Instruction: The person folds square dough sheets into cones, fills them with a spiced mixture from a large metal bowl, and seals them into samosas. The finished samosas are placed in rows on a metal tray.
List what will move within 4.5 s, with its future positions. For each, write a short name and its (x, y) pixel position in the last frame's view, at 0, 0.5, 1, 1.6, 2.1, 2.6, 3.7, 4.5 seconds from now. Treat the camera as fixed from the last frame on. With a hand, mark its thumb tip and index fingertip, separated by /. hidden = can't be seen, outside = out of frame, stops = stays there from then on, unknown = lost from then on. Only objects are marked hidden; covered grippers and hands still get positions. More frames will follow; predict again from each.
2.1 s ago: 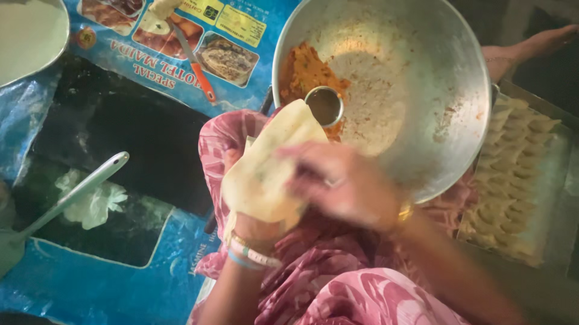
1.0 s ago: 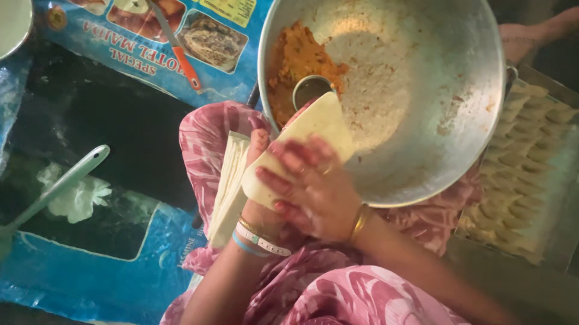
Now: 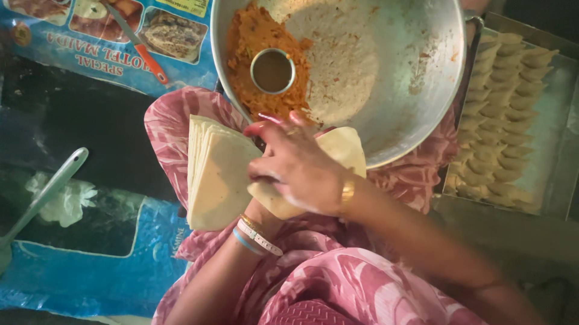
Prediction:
dough sheet / samosa: (309, 170) (331, 153) (327, 153) (334, 127) (276, 150) (226, 157) (289, 143) (321, 155)
left hand: (276, 159)/(284, 143) (312, 130)/(337, 120) (308, 115)/(326, 101) (321, 132)/(319, 97) (305, 172)/(297, 146) (270, 168)/(252, 145) (309, 158)/(276, 119) (339, 194)/(293, 111)
right hand: (272, 183)/(253, 172) (362, 123)/(364, 105) (347, 182)/(340, 167) (344, 143)/(328, 122) (368, 114)/(346, 100) (302, 136)/(289, 124) (415, 130)/(360, 108) (343, 217)/(325, 180)

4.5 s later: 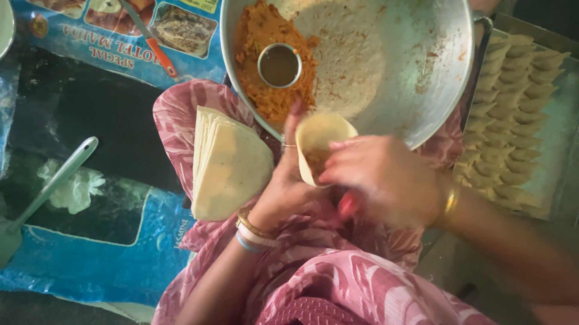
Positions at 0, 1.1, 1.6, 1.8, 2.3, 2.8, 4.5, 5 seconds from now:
dough sheet / samosa: (323, 147) (264, 151) (267, 154) (271, 162) (328, 141) (322, 161) (368, 155) (545, 187)
left hand: (340, 187)/(295, 102) (287, 172)/(271, 149) (297, 173)/(281, 146) (315, 188)/(308, 149) (325, 183)/(314, 119) (339, 167)/(299, 106) (345, 114)/(391, 112) (490, 128)/(488, 94)
right hand: (340, 210)/(326, 172) (285, 91)/(274, 81) (303, 133)/(281, 125) (305, 191)/(266, 180) (305, 210)/(290, 180) (338, 151)/(333, 140) (499, 105)/(471, 77) (539, 198)/(537, 179)

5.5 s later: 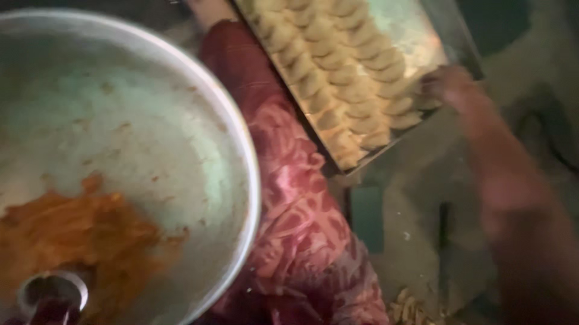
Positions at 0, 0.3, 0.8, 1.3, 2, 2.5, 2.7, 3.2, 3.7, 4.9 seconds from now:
dough sheet / samosa: (431, 91) (433, 79) hidden hidden hidden hidden hidden hidden hidden hidden
left hand: (84, 302)/(69, 285) outside outside outside outside outside outside outside outside outside
right hand: (423, 89)/(425, 76) (441, 19)/(439, 17) outside/(128, 302) outside outside (72, 292)/(66, 296) outside outside outside outside

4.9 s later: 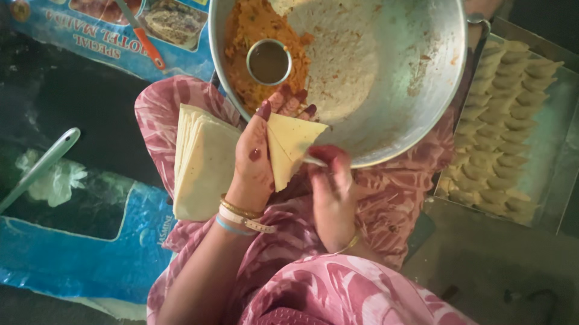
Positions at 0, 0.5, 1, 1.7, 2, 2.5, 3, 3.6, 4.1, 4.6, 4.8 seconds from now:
dough sheet / samosa: (289, 144) (298, 135) (290, 116) (235, 141) (234, 152) (240, 146) (245, 144) (291, 142) (310, 165) (264, 151) (253, 150)
left hand: (263, 106)/(287, 89) (277, 115)/(296, 73) (282, 145)/(292, 105) (263, 157)/(245, 134) (260, 170)/(245, 144) (251, 161)/(249, 132) (272, 162)/(252, 130) (267, 136)/(304, 121) (315, 207)/(317, 173) (288, 167)/(267, 137) (276, 167)/(254, 137)
right hand: (314, 169)/(313, 154) (314, 116)/(294, 115) (307, 139)/(289, 124) (321, 119)/(301, 104) (303, 127)/(286, 111) (306, 89)/(305, 76) (316, 147)/(305, 134) (290, 216)/(283, 159) (323, 197)/(304, 187) (316, 50)/(306, 33) (306, 70)/(299, 44)

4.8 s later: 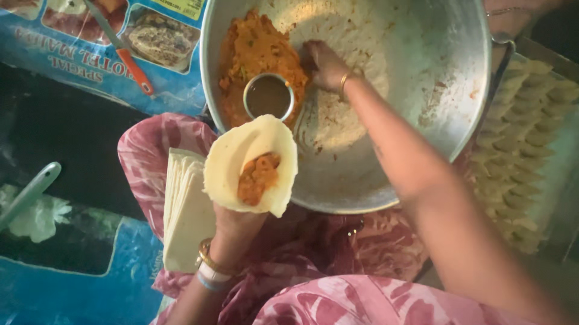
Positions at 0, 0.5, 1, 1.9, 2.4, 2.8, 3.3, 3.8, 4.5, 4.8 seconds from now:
dough sheet / samosa: (252, 166) (244, 156) (234, 165) (231, 178) (261, 185) (295, 188) (289, 223) (292, 213) (263, 188) (258, 220)
left hand: (277, 184)/(253, 152) (277, 181)/(234, 140) (265, 185)/(234, 147) (270, 199)/(247, 158) (296, 210)/(252, 153) (319, 225)/(279, 147) (304, 265)/(319, 203) (307, 235)/(300, 201) (281, 225)/(269, 171) (283, 258)/(289, 190)
right hand: (309, 69)/(302, 41) (325, 163)/(316, 155) (326, 164)/(318, 154) (328, 91)/(329, 88) (367, 140)/(347, 116) (310, 248)/(297, 205) (314, 261)/(288, 251) (321, 164)/(291, 144) (305, 163)/(275, 149) (290, 246)/(243, 233)

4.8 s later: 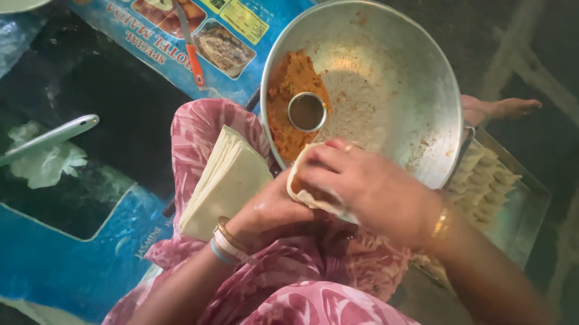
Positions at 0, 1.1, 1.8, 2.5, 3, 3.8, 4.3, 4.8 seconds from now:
dough sheet / samosa: (312, 181) (327, 176) (362, 186) (366, 180) (352, 186) (357, 191) (542, 267) (497, 246)
left hand: (326, 215)/(335, 166) (352, 186)/(328, 119) (358, 144)/(390, 141) (342, 135)/(382, 145) (341, 141)/(377, 166) (361, 134)/(371, 128) unknown
right hand: (337, 203)/(305, 183) (355, 170)/(351, 157) (400, 180)/(421, 148) (433, 163)/(445, 130) (366, 189)/(378, 163) (401, 192)/(385, 183) (545, 261)/(547, 261) (528, 219)/(527, 218)

